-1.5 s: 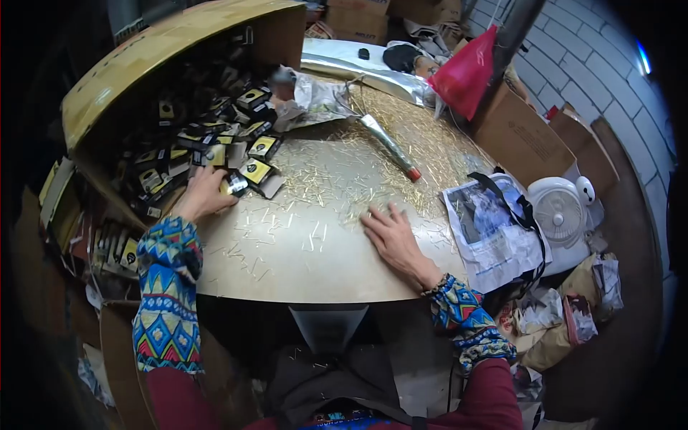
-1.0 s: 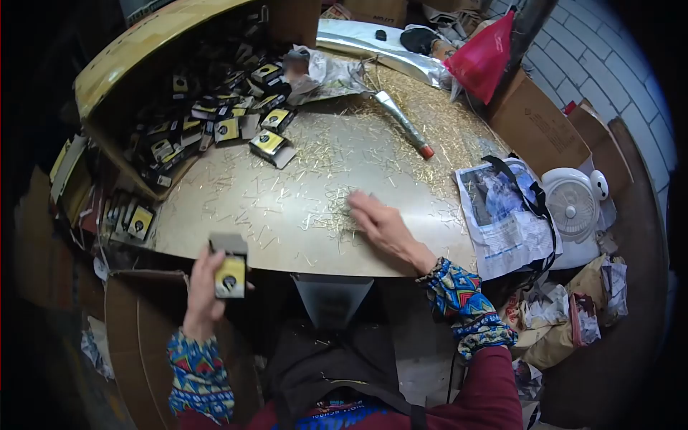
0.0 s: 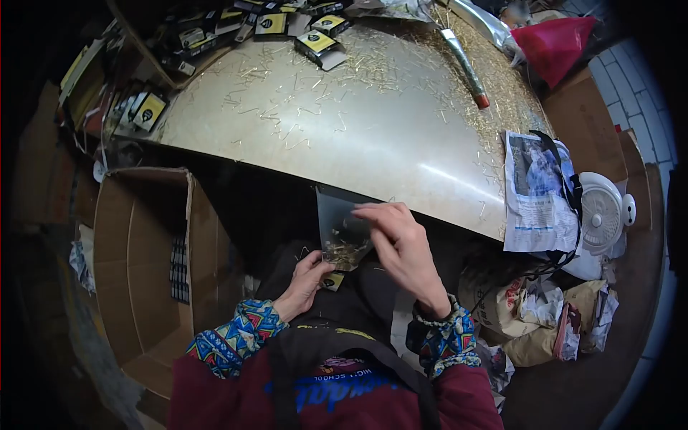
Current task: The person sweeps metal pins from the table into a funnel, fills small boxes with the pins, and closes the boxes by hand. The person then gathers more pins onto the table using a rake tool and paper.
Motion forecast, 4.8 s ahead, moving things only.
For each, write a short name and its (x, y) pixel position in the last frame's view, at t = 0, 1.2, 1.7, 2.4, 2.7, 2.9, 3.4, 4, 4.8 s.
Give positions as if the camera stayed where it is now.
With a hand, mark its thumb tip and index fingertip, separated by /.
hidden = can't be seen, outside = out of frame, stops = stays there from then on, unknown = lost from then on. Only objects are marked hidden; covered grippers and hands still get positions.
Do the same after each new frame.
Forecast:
small black and yellow box: (332, 279) (329, 248) (340, 222) (341, 220) (334, 217) (339, 228) (337, 217) (344, 220) (347, 210)
bunch of gold metal pins: (344, 254) (326, 246) (348, 218) (348, 211) hidden hidden hidden hidden hidden
left hand: (332, 264)/(333, 253) (339, 258)/(326, 215) (348, 246)/(317, 187) (355, 245)/(335, 196) (350, 233)/(324, 192) (353, 239)/(336, 199) (352, 232)/(328, 188) (361, 242)/(344, 184) (361, 230)/(340, 171)
right hand: (373, 232)/(361, 214) (345, 247)/(344, 233) (370, 217)/(370, 208) (359, 223)/(362, 192) (340, 223)/(344, 201) (340, 217)/(344, 204) (348, 222)/(347, 202) (364, 213)/(369, 187) (373, 209)/(372, 196)

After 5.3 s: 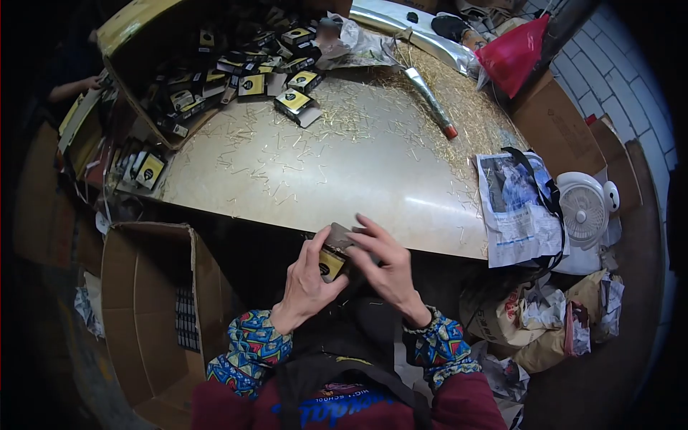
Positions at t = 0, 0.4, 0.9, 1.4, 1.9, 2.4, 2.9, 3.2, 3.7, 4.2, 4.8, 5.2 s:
small black and yellow box: (332, 259) (327, 260) (329, 257) (406, 202) (141, 162) (160, 167) stops
small black and yellow box: (295, 105) (295, 105) (295, 105) (295, 105) (295, 105) (305, 109) (273, 201) (284, 292) (328, 314) (328, 310) (321, 307) (309, 315)
bunch of gold metal pins: hidden hidden hidden hidden hidden (404, 137) (389, 174) (382, 182) (334, 235) (334, 293) (324, 301) (310, 316)
left hand: (343, 273)/(326, 224) (340, 270)/(320, 237) (337, 271)/(323, 238) (351, 248)/(332, 209) (170, 162)/(158, 141) (287, 124)/(302, 95) (264, 173)/(277, 174) (277, 272)/(283, 267) (330, 301)/(328, 292) (343, 313)/(330, 296) (334, 313)/(314, 289) (327, 324)/(310, 294)
right hand: (351, 250)/(349, 234) (344, 261)/(341, 244) (339, 256)/(338, 245) (424, 213)/(426, 192) (372, 200)/(368, 185) (397, 151)/(400, 135) (400, 190)/(399, 174) (375, 194)/(376, 169) (333, 234)/(336, 207) (358, 273)/(343, 267) (338, 318)/(327, 310) (335, 301)/(328, 291)

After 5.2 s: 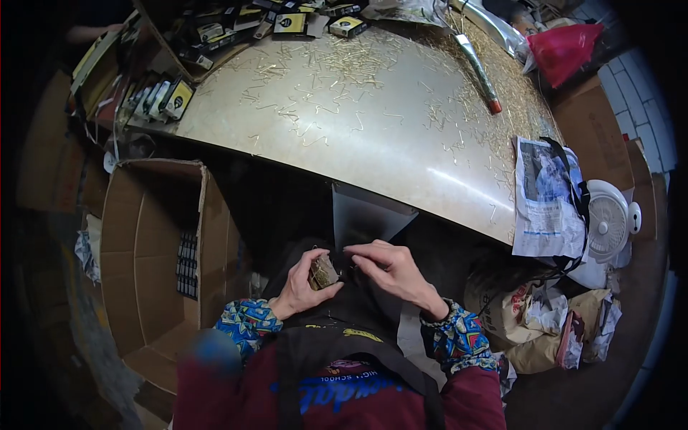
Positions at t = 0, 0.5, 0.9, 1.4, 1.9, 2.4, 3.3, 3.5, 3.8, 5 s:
small black and yellow box: (323, 273) (352, 229) (358, 219) (354, 219) (353, 217) (440, 160) (185, 94) stops
small black and yellow box: (290, 24) (290, 24) (290, 24) (290, 24) (290, 24) (290, 24) (307, 22) (316, 30) (286, 157) (341, 268)
bunch of gold metal pins: (321, 274) (363, 220) hidden hidden hidden hidden hidden hidden hidden hidden
bunch of gold metal pins: hidden hidden hidden hidden hidden hidden (442, 108) (429, 119) (411, 121) hidden
left hand: (339, 285)/(325, 250) (361, 251)/(355, 204) (365, 238)/(353, 189) (371, 232)/(350, 196) (361, 226)/(346, 196) (380, 186)/(358, 140) (294, 35)/(309, 11) (308, 44)/(313, 16) (274, 121)/(289, 120) (351, 278)/(337, 250)
right hand: (355, 261)/(349, 249) (384, 218)/(381, 210) (389, 209)/(388, 199) (365, 224)/(367, 204) (365, 217)/(364, 204) (460, 173)/(461, 155) (434, 128)/(443, 110) (441, 140)/(445, 121) (424, 128)/(430, 107) (356, 269)/(344, 252)

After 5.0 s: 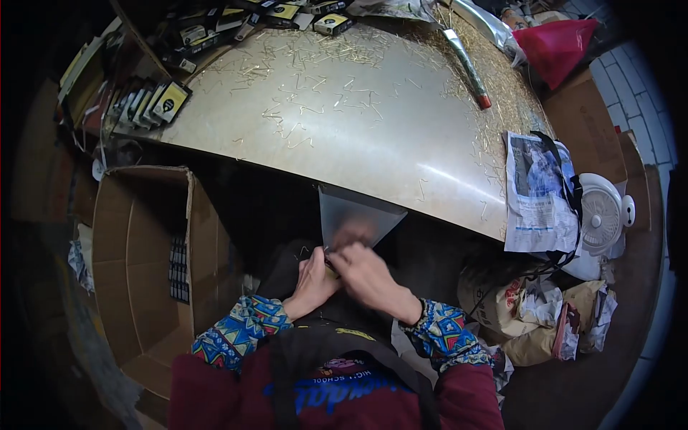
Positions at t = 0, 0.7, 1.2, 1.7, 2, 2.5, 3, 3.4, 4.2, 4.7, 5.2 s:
small black and yellow box: (331, 270) (333, 243) (336, 231) (338, 228) (344, 228) (338, 216) (336, 224) (337, 222) (230, 99) hidden hidden
small black and yellow box: hidden hidden hidden hidden hidden hidden hidden hidden hidden (248, 7) (322, 79)
bunch of gold metal pins: hidden hidden hidden hidden hidden hidden hidden hidden hidden (381, 53) (435, 139)
left hand: (342, 279)/(327, 251) (336, 258)/(321, 210) (342, 245)/(330, 203) (347, 246)/(328, 197) (353, 245)/(336, 190) (357, 234)/(326, 181) (349, 232)/(329, 195) (346, 233)/(332, 203) (244, 111)/(227, 86) (257, 32)/(251, 29) (318, 103)/(313, 82)
right hand: (346, 271)/(334, 254) (359, 233)/(358, 224) (353, 222)/(355, 210) (374, 203)/(367, 190) (362, 234)/(367, 209) (371, 229)/(373, 211) (348, 234)/(348, 217) (348, 226)/(350, 213) (336, 150)/(333, 128) (373, 76)/(375, 59) (449, 145)/(455, 124)

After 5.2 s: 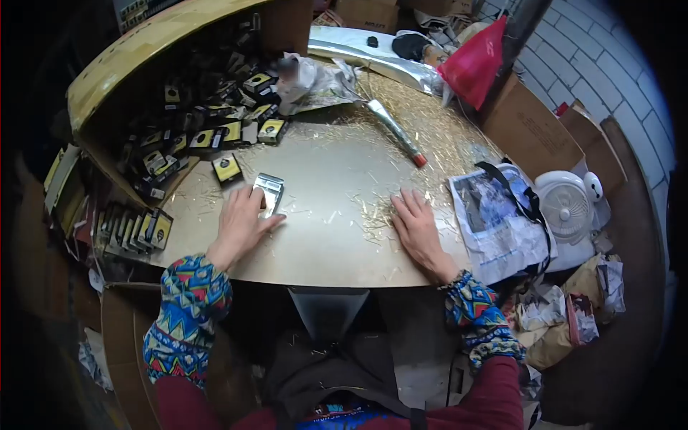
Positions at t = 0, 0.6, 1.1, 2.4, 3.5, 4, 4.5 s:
small black and yellow box: (268, 195) (262, 323) (322, 357) (304, 348) (310, 311) stops
bunch of gold metal pins: (378, 217) (338, 238) (316, 315) (301, 349) (312, 301) (315, 306) (313, 307)
left hand: (270, 217)/(262, 200) (252, 305)/(258, 297) (320, 345)/(322, 335) (321, 358)/(301, 332) (330, 323)/(301, 290) (327, 325)/(305, 294) (324, 322)/(302, 288)
right hand: (392, 218)/(393, 197) (350, 242)/(352, 216) (326, 312)/(320, 288) (325, 340)/(317, 330) (335, 308)/(331, 289) (322, 302)/(329, 280) (320, 307)/(323, 297)

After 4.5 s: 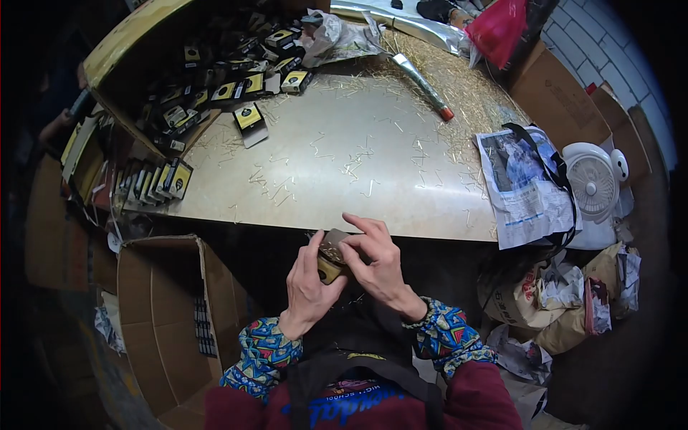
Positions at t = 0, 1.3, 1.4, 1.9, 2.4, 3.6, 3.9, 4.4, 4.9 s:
small black and yellow box: (331, 261) (346, 249) (342, 253) (335, 260) (334, 266) (327, 258) (323, 255) (325, 257) (329, 262)
bunch of gold metal pins: (332, 252) (357, 234) (353, 237) hidden hidden hidden hidden hidden hidden
left hand: (343, 271)/(321, 230) (353, 280)/(322, 230) (354, 276)/(325, 229) (348, 272)/(327, 234) (347, 272)/(327, 236) (344, 265)/(310, 227) (340, 262)/(311, 231) (338, 260)/(317, 241) (341, 263)/(322, 249)
right hand: (339, 251)/(343, 240) (372, 231)/(367, 225) (367, 233)/(361, 227) (343, 254)/(342, 241) (336, 253)/(337, 244) (339, 262)/(336, 244) (334, 260)/(334, 241) (331, 257)/(330, 242) (337, 268)/(336, 256)

